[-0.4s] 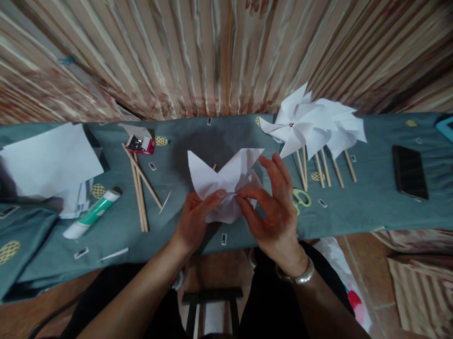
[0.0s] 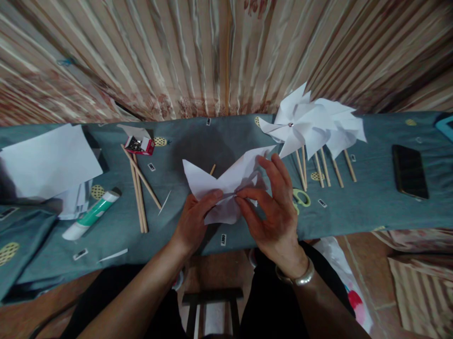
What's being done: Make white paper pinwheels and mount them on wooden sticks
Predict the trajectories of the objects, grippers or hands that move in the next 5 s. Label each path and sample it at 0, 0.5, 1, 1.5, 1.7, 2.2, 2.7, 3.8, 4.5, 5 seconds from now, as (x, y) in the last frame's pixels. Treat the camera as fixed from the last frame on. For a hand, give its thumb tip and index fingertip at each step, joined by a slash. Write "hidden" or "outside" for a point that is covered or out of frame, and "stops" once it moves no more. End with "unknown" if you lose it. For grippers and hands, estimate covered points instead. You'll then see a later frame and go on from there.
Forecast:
right hand: (243, 198)/(240, 197) (244, 199)/(240, 198) (241, 200)/(234, 200) (240, 199)/(235, 200) (240, 200)/(234, 201) (238, 201)/(234, 199) (236, 202)/(230, 199) (233, 206)/(228, 207) (238, 203)/(231, 205) (239, 202)/(232, 203)

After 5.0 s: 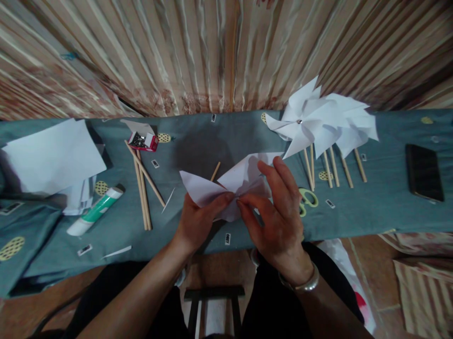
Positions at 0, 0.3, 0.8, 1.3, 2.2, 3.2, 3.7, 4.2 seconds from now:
white paper pinwheel: (232, 186) (232, 187) (233, 188) (232, 187) (236, 195) (235, 213) (235, 214) (237, 208)
left hand: (234, 193)/(228, 188) (233, 194)/(230, 189) (233, 197)/(230, 199) (236, 200)/(232, 198) (239, 211)/(234, 203) (242, 231)/(243, 215) (240, 235)/(240, 218) (206, 181)/(208, 180)
right hand: (246, 201)/(239, 202) (245, 201)/(239, 204) (246, 202)/(241, 206) (244, 199)/(257, 172) (239, 198)/(255, 167) (242, 208)/(256, 170) (241, 209)/(256, 175) (247, 211)/(261, 179)

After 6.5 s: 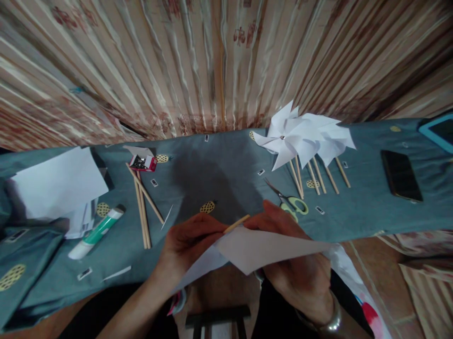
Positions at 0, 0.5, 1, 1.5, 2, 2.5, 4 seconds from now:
white paper pinwheel: (241, 249) (246, 251) (246, 257) (247, 257) (244, 243) (234, 223) (227, 235)
wooden stick: (232, 226) (231, 227) (227, 229) (228, 234) (224, 231) (224, 220) (134, 283)
left hand: (224, 234)/(231, 234) (220, 237)/(231, 233) (207, 246)/(223, 236) (210, 256)/(231, 237) (212, 243)/(226, 237) (218, 227)/(224, 225) (211, 239)/(218, 235)
right hand: (257, 238)/(261, 202) (257, 240)/(260, 206) (256, 247)/(246, 220) (258, 246)/(243, 230) (253, 234)/(238, 228) (242, 219)/(231, 209) (236, 231)/(227, 231)

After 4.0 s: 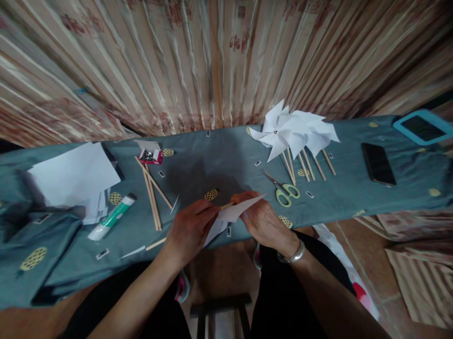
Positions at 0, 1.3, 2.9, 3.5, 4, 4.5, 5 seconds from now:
white paper pinwheel: (230, 214) (234, 209) (203, 161) (221, 147) (216, 147) (224, 148) (224, 148)
wooden stick: (157, 244) (160, 246) (202, 214) (220, 192) (216, 194) (221, 193) (222, 192)
silver thumbtack: hidden hidden (204, 159) (222, 145) (216, 146) (223, 147) (224, 147)
left hand: (217, 214)/(223, 213) (216, 210)/(223, 209) (203, 171)/(216, 171) (224, 196)/(220, 190) (220, 195)/(215, 190) (227, 194)/(221, 190) (227, 195)/(224, 189)
right hand: (238, 209)/(229, 211) (243, 208)/(228, 197) (197, 228)/(200, 233) (213, 211)/(211, 216) (253, 179)/(249, 181) (252, 176)/(251, 182) (236, 189)/(235, 195)

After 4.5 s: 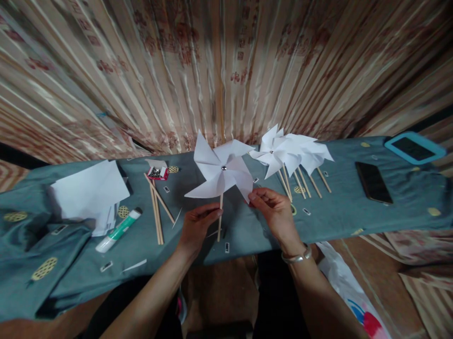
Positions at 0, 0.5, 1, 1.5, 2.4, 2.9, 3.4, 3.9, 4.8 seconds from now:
white paper pinwheel: (224, 169) (224, 169) (225, 170) (233, 177) (225, 172) (227, 172) (231, 174) (234, 180) (226, 174)
wooden stick: (221, 209) (222, 208) (221, 210) (221, 228) (220, 210) (221, 211) (222, 223) (220, 231) (221, 216)
silver thumbtack: (224, 168) (225, 168) (225, 170) (233, 176) (225, 172) (228, 172) (230, 174) (234, 180) (226, 174)
left hand: (226, 210)/(221, 206) (226, 211)/(223, 206) (227, 212)/(221, 206) (230, 218)/(225, 213) (223, 214)/(221, 209) (226, 215)/(222, 209) (228, 215)/(226, 210) (229, 221)/(225, 215) (225, 218)/(221, 211)
right hand: (248, 195)/(248, 199) (233, 206)/(234, 211) (261, 188)/(256, 200) (265, 185)/(268, 177) (240, 205)/(242, 195) (236, 209)/(237, 203) (230, 211)/(228, 214) (276, 181)/(280, 172) (250, 196)/(253, 192)

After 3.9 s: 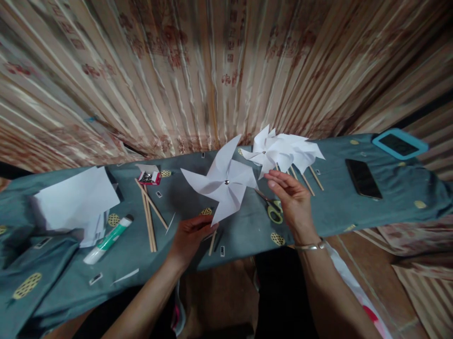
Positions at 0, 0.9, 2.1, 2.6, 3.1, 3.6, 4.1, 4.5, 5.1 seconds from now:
white paper pinwheel: (226, 183) (218, 177) (212, 169) (219, 169) (236, 183) (230, 179) (226, 177) (227, 178) (229, 180)
wooden stick: (214, 235) (214, 220) (215, 221) (217, 220) (222, 230) (220, 222) (219, 218) (219, 218) (220, 221)
silver thumbtack: (226, 183) (218, 177) (211, 168) (219, 168) (236, 183) (231, 178) stops
left hand: (222, 225)/(219, 218) (218, 222)/(215, 215) (219, 218)/(215, 211) (222, 222)/(218, 215) (225, 235)/(223, 228) (221, 231)/(219, 224) stops
right hand: (268, 182)/(271, 173) (242, 198)/(246, 194) (210, 236)/(214, 241) (249, 201)/(248, 204) (269, 188)/(272, 178) (261, 194)/(264, 185) (243, 207)/(244, 198) (229, 216)/(233, 215) (267, 191)/(270, 180)

